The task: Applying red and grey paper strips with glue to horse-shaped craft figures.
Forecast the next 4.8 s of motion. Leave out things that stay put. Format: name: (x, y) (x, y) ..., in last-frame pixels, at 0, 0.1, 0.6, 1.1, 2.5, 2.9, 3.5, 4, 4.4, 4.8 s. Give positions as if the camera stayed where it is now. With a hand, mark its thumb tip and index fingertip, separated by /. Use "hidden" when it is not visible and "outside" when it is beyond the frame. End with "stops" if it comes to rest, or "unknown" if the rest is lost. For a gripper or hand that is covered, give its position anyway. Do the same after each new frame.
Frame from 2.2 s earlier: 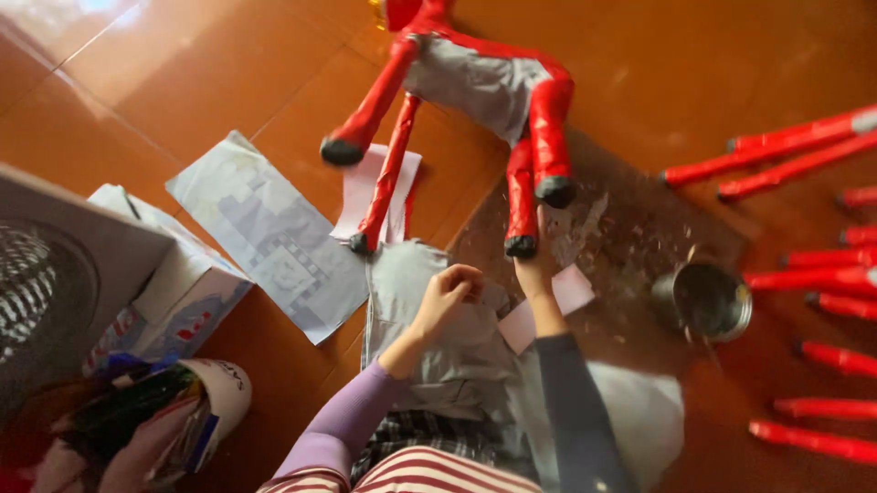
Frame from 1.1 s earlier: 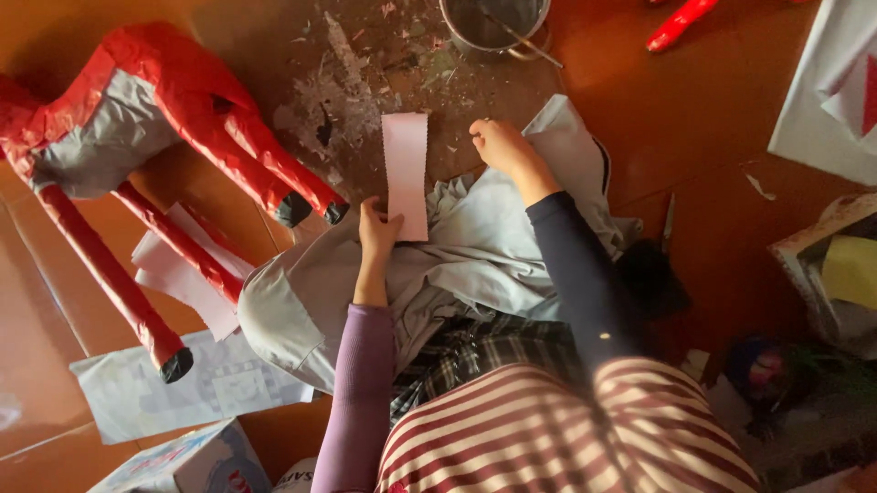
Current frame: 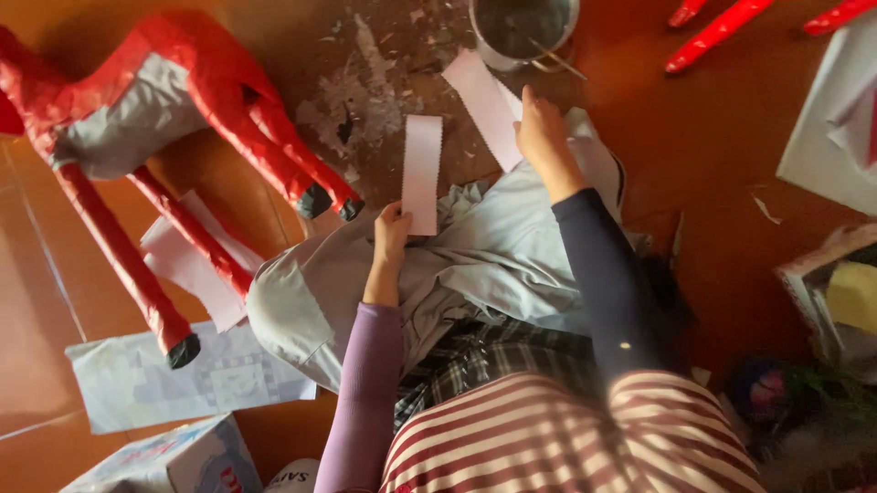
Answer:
long pink-backed paper strip: (421, 175) (417, 176) (421, 168) (415, 164) (405, 204) (407, 202) (423, 203) (426, 204) (398, 187) (442, 175)
black-handled scissors: (676, 253) (676, 253) (674, 268) (668, 261) (405, 285) (401, 285) (403, 286) (402, 293) (416, 290) (443, 262)
left hand: (408, 211)/(408, 200) (405, 211)/(406, 200) (413, 208)/(411, 196) (402, 212)/(398, 190) (372, 229)/(378, 201) (370, 227)/(376, 199) (380, 230)/(388, 208) (390, 222)/(387, 209) (374, 204)/(374, 189) (372, 214)/(372, 194)
right hand: (520, 120)/(528, 89) (553, 123)/(562, 99) (661, 297)/(678, 297) (658, 281)/(684, 253) (435, 311)/(423, 274) (423, 309)/(419, 273) (425, 306)/(420, 275) (422, 311)/(418, 271) (435, 310)/(436, 282) (452, 273)/(447, 248)

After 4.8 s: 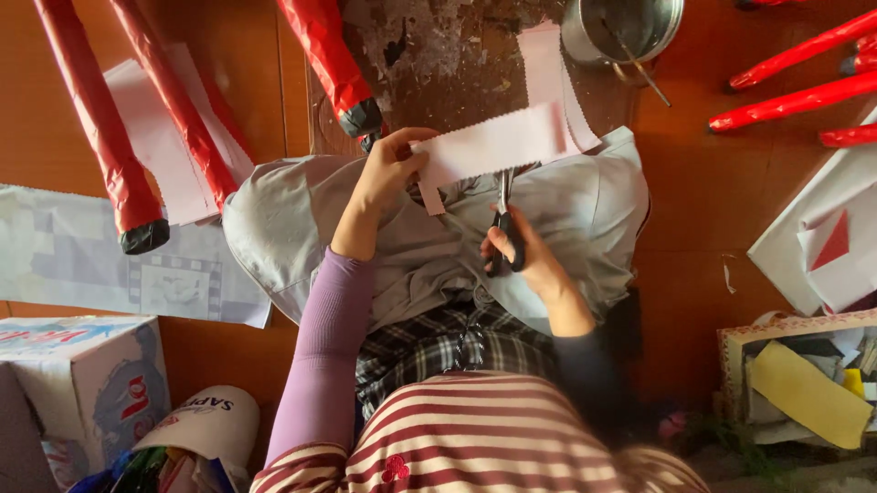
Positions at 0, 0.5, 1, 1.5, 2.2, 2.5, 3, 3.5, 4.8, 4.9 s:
long pink-backed paper strip: (493, 145) (463, 154) (469, 162) (471, 134) (468, 151) stops
black-handled scissors: (503, 216) (456, 227) (456, 222) (457, 220) (567, 239) hidden hidden hidden (644, 274) (644, 274)
thin glue brush: (637, 66) (637, 66) (637, 66) (637, 66) (637, 66) (637, 66) (640, 117) (639, 54) (458, 198) (464, 196)
small red and pink paper piece: hidden hidden hidden (433, 166) (415, 162) (418, 181) (426, 164) (428, 156) (420, 140) (421, 140)
left hand: (428, 154)/(434, 134) (426, 149)/(431, 140) (428, 150)/(433, 140) (432, 152)/(434, 139) (421, 160)/(421, 147) (421, 178)/(419, 160) (428, 162)/(430, 154) (428, 157)/(431, 151) (409, 141)/(411, 122) (410, 142)/(413, 122)
right hand: (492, 237)/(486, 214) (460, 257)/(453, 243) (449, 250)/(446, 225) (448, 247)/(448, 224) (551, 238)/(569, 214) (632, 290)/(642, 284) (637, 168)/(650, 143) (626, 90)/(627, 84) (502, 229)/(494, 214) (504, 227)/(497, 211)

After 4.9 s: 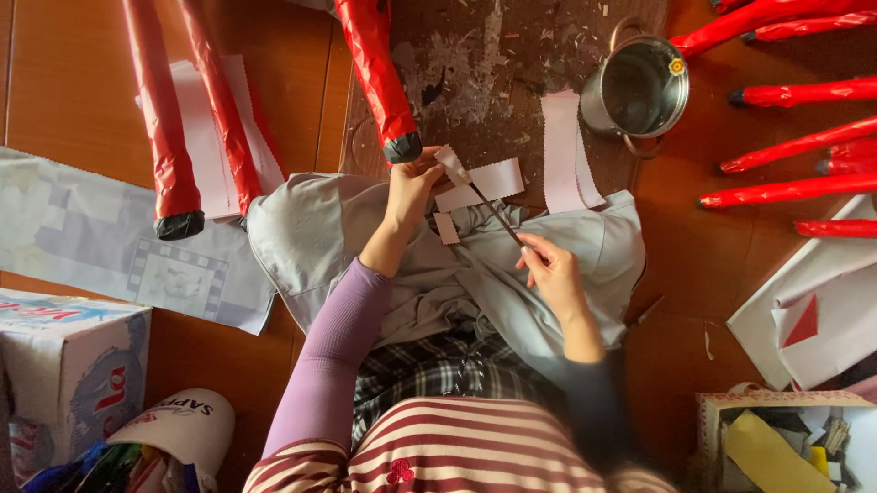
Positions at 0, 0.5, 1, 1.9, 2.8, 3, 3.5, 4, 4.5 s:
thin glue brush: (496, 215) (488, 200) (495, 209) (650, 108) (664, 131) stops
small red and pink paper piece: (451, 164) (456, 163) (451, 158) (462, 174) (613, 161) (762, 174) outside outside outside
left hand: (441, 165)/(445, 148) (452, 174)/(455, 156) (444, 166)/(445, 145) (454, 176)/(459, 159) (470, 167)/(477, 159) (463, 167)/(470, 162) (513, 162)/(517, 159) (682, 184)/(688, 179) (825, 207)/(871, 197)
right hand: (522, 252)/(516, 236) (511, 238)/(505, 222) (522, 249)/(517, 232) (662, 149)/(662, 131) (621, 162)/(619, 161) (782, 178)/(785, 175) outside outside outside

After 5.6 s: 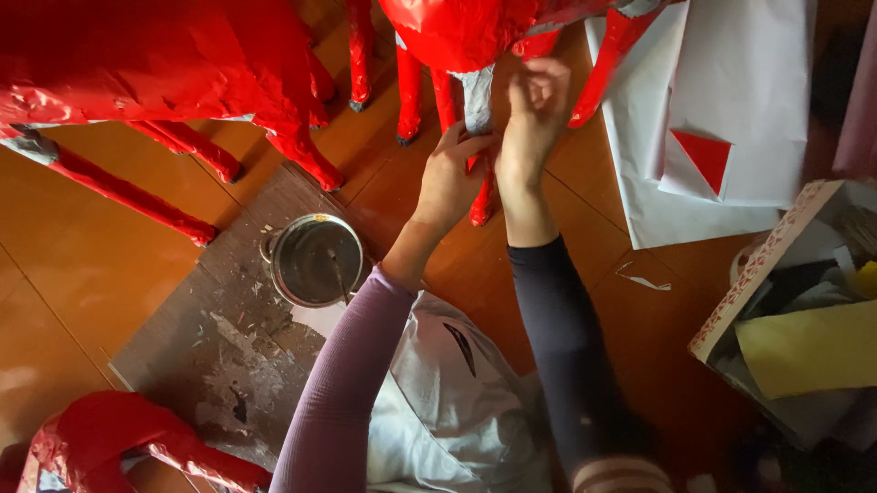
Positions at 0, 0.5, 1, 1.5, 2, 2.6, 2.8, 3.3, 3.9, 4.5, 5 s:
small red and pink paper piece: (335, 470) (335, 470) (335, 470) (335, 470) (335, 470) (335, 470) (335, 470) (335, 470) (335, 470) (328, 474) (301, 466)
left hand: (486, 159)/(495, 134) (484, 161)/(493, 140) (475, 162)/(489, 138) (470, 164)/(487, 137) (465, 166)/(487, 139) (467, 166)/(489, 138) (472, 167)/(495, 140) (423, 264)/(429, 259) (299, 474)/(308, 470) (283, 466)/(289, 465) (297, 454)/(305, 448)
right hand: (511, 80)/(527, 61) (504, 70)/(515, 54) (491, 75)/(500, 63) (498, 61)/(497, 55) (523, 35)/(521, 28) (530, 34)/(535, 26) (520, 33)/(536, 29) (542, 174)/(518, 170) (347, 416)/(340, 404) (325, 486)/(316, 473) (295, 489)/(282, 481)

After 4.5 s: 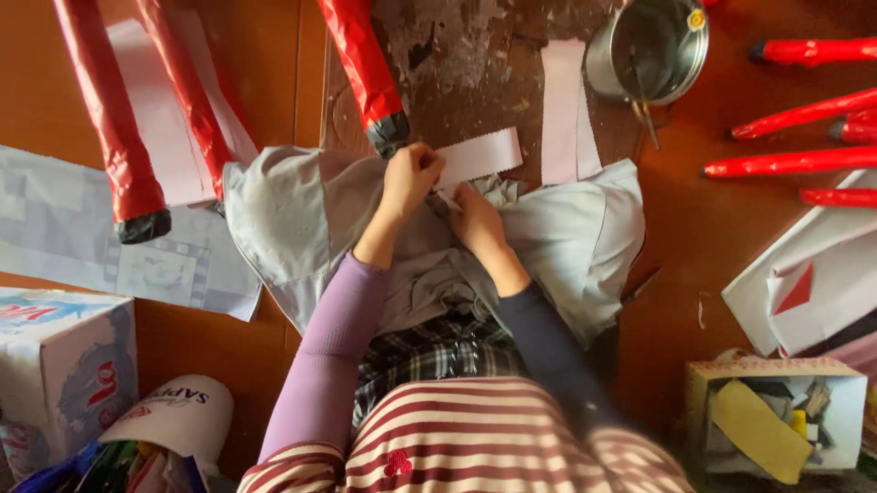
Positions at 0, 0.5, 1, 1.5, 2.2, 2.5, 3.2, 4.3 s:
thin glue brush: (644, 107) (644, 107) (630, 119) (604, 112) (477, 188) (479, 182) (476, 176) (681, 82)
small red and pink paper piece: (447, 200) (445, 174) (445, 168) (439, 158) (443, 132) (449, 131) (454, 130) (459, 135)
left hand: (443, 159)/(440, 163) (451, 162)/(452, 165) (453, 165)/(448, 167) (437, 145)/(444, 152) (429, 129)/(441, 123) (434, 127)/(446, 124) (451, 147)/(459, 118) (452, 142)/(460, 114)
right hand: (453, 207)/(456, 192) (475, 191)/(473, 175) (635, 163)/(636, 141) (595, 162)/(585, 152) (514, 228)/(506, 208) (515, 221)/(508, 200) (516, 214)/(507, 191) (677, 141)/(685, 128)

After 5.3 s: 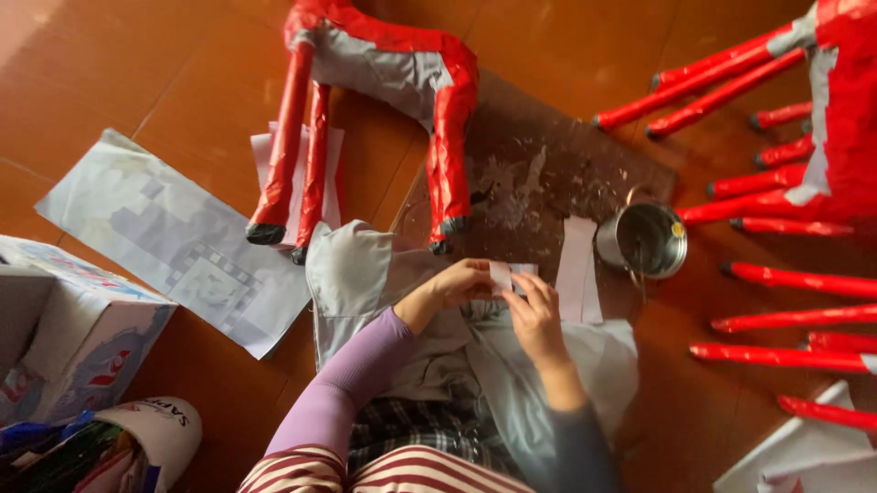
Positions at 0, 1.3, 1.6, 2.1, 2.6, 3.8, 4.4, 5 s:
small red and grey paper horse: (384, 66) (414, 128) (401, 113) (388, 134) (359, 137) (341, 138) stops
small red and pink paper piece: (500, 277) hidden (576, 272) (402, 158) (372, 96) stops
left hand: (495, 276)/(509, 270) (501, 257)/(469, 214) (501, 249)/(461, 211) (444, 206)/(430, 185) (446, 211)/(435, 205) (434, 196)/(427, 190) stops

